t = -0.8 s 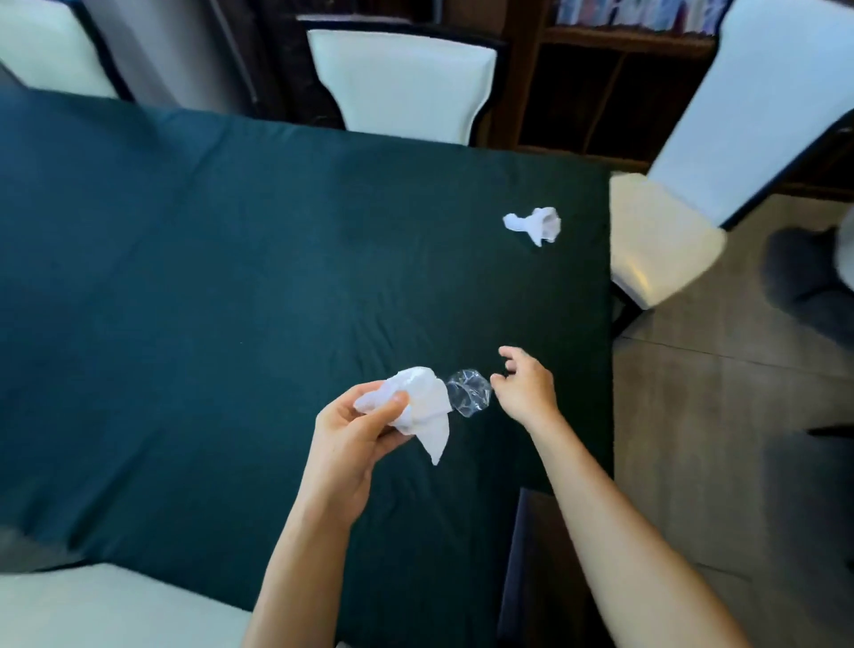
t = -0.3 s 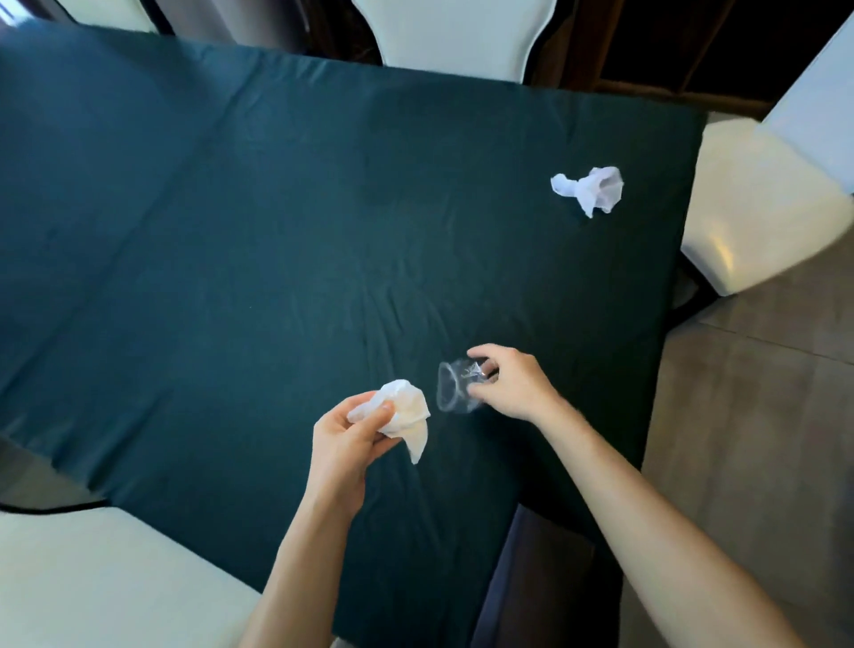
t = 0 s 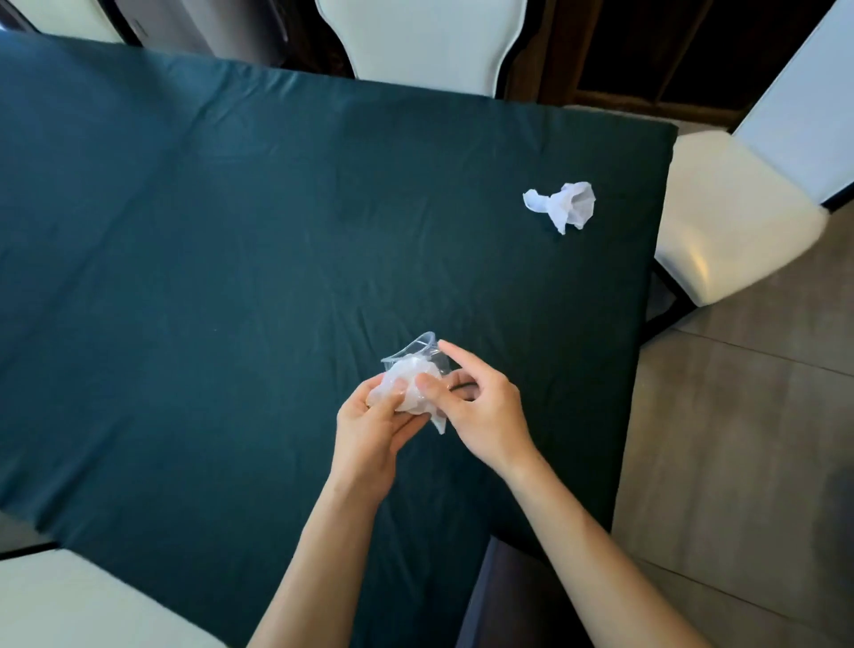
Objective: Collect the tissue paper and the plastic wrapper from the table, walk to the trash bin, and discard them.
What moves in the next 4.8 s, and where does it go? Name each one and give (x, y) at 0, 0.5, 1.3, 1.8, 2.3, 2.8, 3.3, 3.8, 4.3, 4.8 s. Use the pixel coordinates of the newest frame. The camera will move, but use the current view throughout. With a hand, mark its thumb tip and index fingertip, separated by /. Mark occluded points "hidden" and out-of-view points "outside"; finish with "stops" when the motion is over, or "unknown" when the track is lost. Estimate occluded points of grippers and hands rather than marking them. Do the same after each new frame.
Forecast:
crumpled white tissue: (411, 386) (446, 323) (365, 316) (75, 465) outside outside outside outside outside outside
clear crumpled plastic wrapper: (416, 358) (452, 298) (367, 294) (36, 472) hidden hidden outside outside outside outside
crumpled white tissue: (564, 206) (564, 206) (455, 263) (98, 443) hidden hidden outside outside outside outside
left hand: (403, 383)/(412, 377) (440, 309)/(445, 315) (351, 305)/(357, 309) (96, 445)/(127, 433) outside outside outside outside outside outside
right hand: (419, 379)/(438, 343) (462, 317)/(466, 306) (465, 279)/(462, 275) (144, 433)/(161, 443) outside outside outside outside outside outside

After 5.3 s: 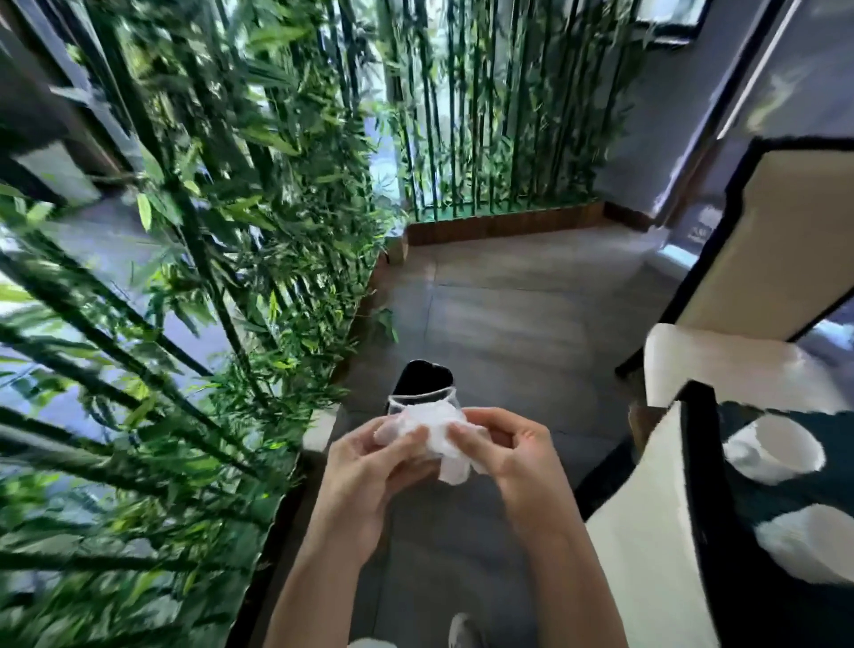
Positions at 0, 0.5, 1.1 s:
crumpled white tissue: (402, 428) (405, 337) (407, 372)
clear crumpled plastic wrapper: (423, 402) (416, 327) (407, 365)
crumpled white tissue: (439, 433) (425, 342) (415, 374)
left hand: (424, 436)/(431, 426) (413, 345)/(420, 341) (406, 375)/(406, 375)
right hand: (452, 429)/(451, 420) (429, 340)/(431, 338) (426, 374)/(428, 380)

